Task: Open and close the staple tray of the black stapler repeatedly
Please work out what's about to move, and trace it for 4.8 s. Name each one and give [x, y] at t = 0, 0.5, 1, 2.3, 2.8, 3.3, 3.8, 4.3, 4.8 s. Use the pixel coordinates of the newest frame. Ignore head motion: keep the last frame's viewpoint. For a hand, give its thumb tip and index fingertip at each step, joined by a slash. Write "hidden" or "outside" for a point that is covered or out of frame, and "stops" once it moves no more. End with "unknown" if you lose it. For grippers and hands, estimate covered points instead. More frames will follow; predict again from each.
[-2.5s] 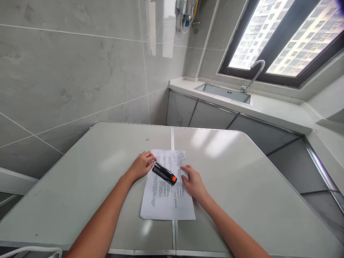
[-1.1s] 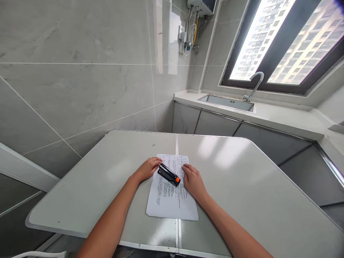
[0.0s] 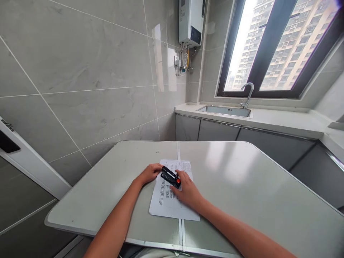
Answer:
left hand: [160, 172]/[165, 173] [162, 172]/[166, 173] [164, 172]/[166, 174] [165, 182]/[166, 176] [166, 182]/[166, 175] [156, 155]/[165, 157] [164, 163]/[166, 162] [159, 159]/[158, 157] [165, 161]/[169, 163]
right hand: [173, 186]/[173, 173] [179, 184]/[175, 178] [183, 179]/[179, 172] [182, 178]/[189, 180] [177, 180]/[176, 168] [181, 177]/[174, 172] [181, 179]/[171, 177] [179, 185]/[177, 179] [178, 179]/[173, 177]

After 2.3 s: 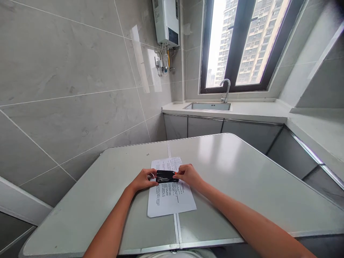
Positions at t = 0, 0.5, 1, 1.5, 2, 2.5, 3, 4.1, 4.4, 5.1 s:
black stapler with orange button: [167, 176] [166, 174] [165, 172] [165, 174] [167, 181] [166, 182] [164, 182] [170, 182] stops
left hand: [158, 184]/[158, 178] [158, 184]/[158, 177] [146, 158]/[155, 159] [155, 165]/[157, 164] [149, 161]/[148, 160] [155, 163]/[160, 164] [160, 172]/[162, 168] [147, 160]/[149, 156] [143, 165]/[146, 165] [152, 178]/[153, 174]
right hand: [174, 177]/[181, 178] [169, 180]/[167, 168] [172, 176]/[165, 173] [173, 178]/[162, 178] [171, 185]/[169, 179] [169, 178]/[164, 177] [163, 175]/[158, 176] [189, 153]/[185, 152] [191, 153]/[185, 150] [176, 172]/[175, 172]

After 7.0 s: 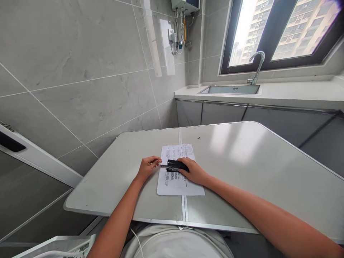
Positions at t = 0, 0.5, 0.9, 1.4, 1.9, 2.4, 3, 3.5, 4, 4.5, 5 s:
black stapler with orange button: [177, 166] [177, 166] [177, 166] [177, 166] [178, 166] [180, 167] [180, 163] [206, 152] [198, 157] stops
left hand: [160, 160]/[162, 162] [161, 159]/[162, 158] [165, 166]/[167, 165] [166, 167]/[167, 167] [166, 168]/[167, 168] [167, 171]/[166, 171] [168, 165]/[166, 163] [171, 172]/[173, 164] [172, 175]/[174, 166] [173, 178]/[176, 168] [173, 178]/[176, 168]
right hand: [179, 169]/[176, 163] [180, 169]/[176, 163] [180, 169]/[176, 162] [180, 169]/[176, 162] [180, 169]/[177, 163] [182, 168]/[180, 163] [183, 166]/[179, 159] [207, 153]/[203, 148] [198, 159]/[189, 152] stops

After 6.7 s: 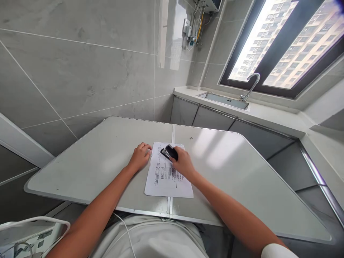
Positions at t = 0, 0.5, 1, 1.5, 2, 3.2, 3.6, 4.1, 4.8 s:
black stapler with orange button: [170, 153] [182, 160] [191, 162] [191, 162] [191, 162] [186, 175] [163, 173] [142, 166] [142, 166]
printed white paper sheets: [169, 171] [191, 173] [196, 174] [196, 174] [196, 174] [191, 186] [167, 186] [145, 177] [145, 178]
left hand: [149, 152]/[152, 151] [147, 152]/[148, 152] [144, 153]/[149, 154] [144, 154]/[149, 156] [144, 154]/[150, 157] [147, 155]/[153, 157] [140, 151]/[146, 151] [134, 148]/[137, 149] [138, 150]/[142, 149]
right hand: [173, 157]/[172, 154] [185, 164]/[184, 161] [206, 151]/[211, 155] [213, 151]/[218, 155] [213, 151]/[217, 155] [177, 165]/[168, 160] [162, 164]/[154, 158] [139, 157]/[135, 154] [185, 137]/[182, 136]

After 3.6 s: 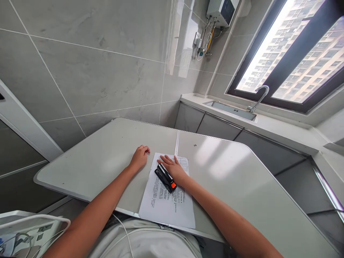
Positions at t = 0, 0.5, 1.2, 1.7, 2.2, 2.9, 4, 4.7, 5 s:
black stapler with orange button: [166, 178] [145, 168] stops
printed white paper sheets: [169, 191] [148, 180] stops
left hand: [145, 154]/[150, 154] [139, 150]/[142, 151] [142, 152]/[146, 152] [142, 151]/[146, 152] [142, 152]/[146, 152] [142, 149]/[144, 148] [143, 149]/[144, 151] stops
right hand: [165, 168]/[157, 161] [143, 159]/[139, 155] [189, 143]/[187, 142] [156, 138]/[155, 138] [194, 152]/[192, 153] [183, 168]/[176, 160] [180, 171]/[173, 162] stops

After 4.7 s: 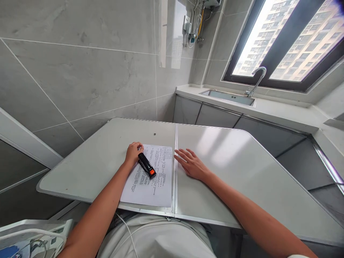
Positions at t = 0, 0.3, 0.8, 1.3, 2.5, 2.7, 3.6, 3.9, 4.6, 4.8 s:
black stapler with orange button: [147, 166] [147, 166] [147, 166] [147, 166] [147, 166] [147, 166] [156, 168] [165, 168] [171, 167] [171, 163]
printed white paper sheets: [150, 176] [150, 176] [150, 176] [150, 176] [150, 174] [150, 174] [160, 178] [171, 178] [179, 176] [179, 176]
left hand: [142, 147]/[143, 149] [143, 147]/[145, 148] [145, 148]/[148, 146] [145, 148]/[148, 147] [144, 146]/[146, 146] [144, 145]/[145, 146] [140, 143]/[143, 132] [144, 145]/[147, 143] [156, 156]/[161, 154] [158, 160]/[163, 157]
right hand: [183, 164]/[173, 156] [182, 164]/[172, 156] [181, 165]/[174, 159] [181, 165]/[186, 169] [178, 167]/[172, 161] [174, 163]/[171, 159] [174, 166]/[171, 170] [184, 166]/[182, 170] [172, 162]/[175, 156] [171, 167]/[170, 161]

